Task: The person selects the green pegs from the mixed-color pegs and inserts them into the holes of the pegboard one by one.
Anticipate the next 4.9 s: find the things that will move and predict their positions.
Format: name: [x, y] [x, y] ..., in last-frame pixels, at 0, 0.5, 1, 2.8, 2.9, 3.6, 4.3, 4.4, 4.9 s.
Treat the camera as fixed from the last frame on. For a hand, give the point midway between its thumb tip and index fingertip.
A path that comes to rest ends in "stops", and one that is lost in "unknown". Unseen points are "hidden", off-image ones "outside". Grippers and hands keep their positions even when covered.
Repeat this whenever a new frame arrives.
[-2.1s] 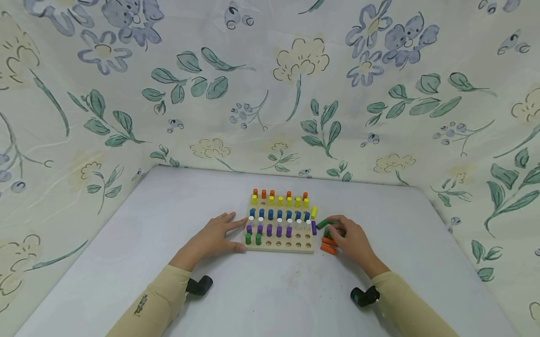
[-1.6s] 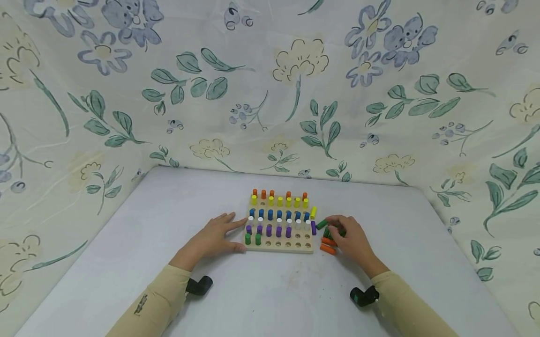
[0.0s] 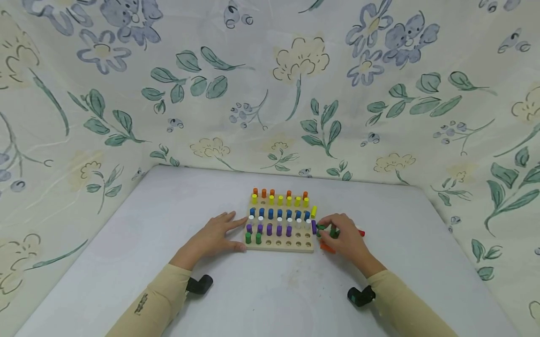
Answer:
green peg: [320, 232] [314, 233] [306, 237] [288, 238] [286, 238] [276, 239] [269, 239] stops
right hand: [305, 228] [298, 229] [291, 231] [271, 234] [269, 234] [260, 235] stops

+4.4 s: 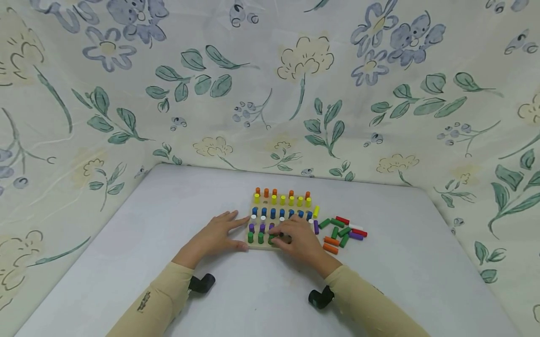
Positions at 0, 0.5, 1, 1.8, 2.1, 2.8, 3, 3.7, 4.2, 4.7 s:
right hand: [257, 235] [258, 235] [263, 236] [272, 238] [278, 238] [290, 238] [293, 238] [304, 237] [312, 237] [318, 236]

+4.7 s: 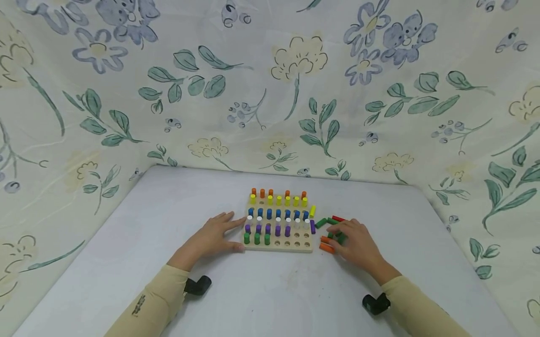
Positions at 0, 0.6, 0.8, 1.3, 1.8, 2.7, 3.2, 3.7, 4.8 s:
green peg: [341, 240] [341, 240] [341, 240] [342, 238] [341, 240] [341, 239] [341, 238] [340, 235] [329, 235]
right hand: [314, 236] [322, 235] [323, 236] [324, 235] [326, 229] [325, 237] [325, 238] [322, 236] [309, 235]

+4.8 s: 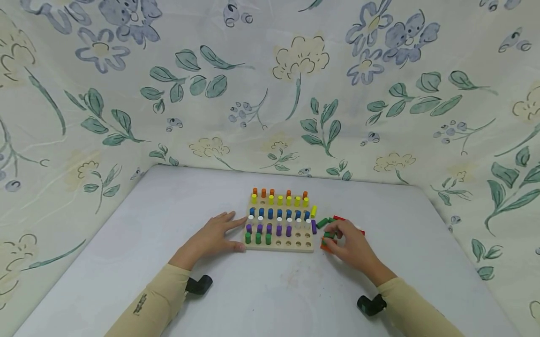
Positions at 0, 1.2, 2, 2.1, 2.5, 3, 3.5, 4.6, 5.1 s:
green peg: [330, 235] [312, 238] [301, 240] [299, 240] [295, 238] [289, 237] [283, 238] [279, 239] [278, 239]
right hand: [310, 235] [296, 236] [285, 237] [284, 237] [279, 237] [274, 236] [268, 236] stops

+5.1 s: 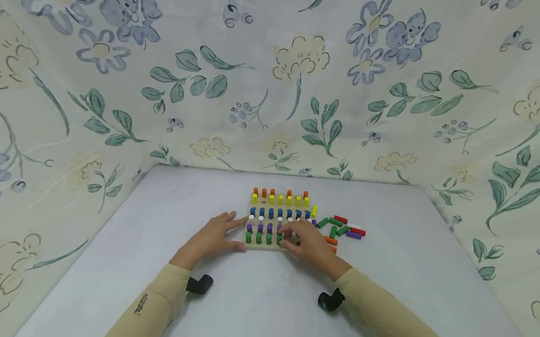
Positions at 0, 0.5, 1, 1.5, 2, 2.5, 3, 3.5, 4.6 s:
right hand: [266, 237] [270, 238] [281, 239] [290, 236] [300, 235] [307, 233] [313, 230] [316, 229] [317, 223]

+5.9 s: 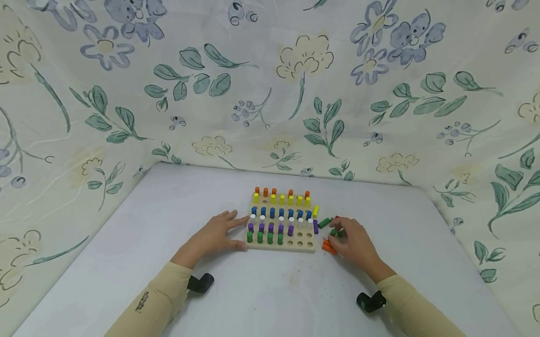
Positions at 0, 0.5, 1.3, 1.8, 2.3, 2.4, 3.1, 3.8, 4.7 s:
green peg: [333, 233] [334, 231] [329, 232] [324, 233] [319, 233] [318, 233] [311, 236] [303, 236] [293, 238]
right hand: [315, 231] [316, 231] [311, 231] [306, 231] [302, 232] [301, 232] [293, 232] [287, 233] [277, 236]

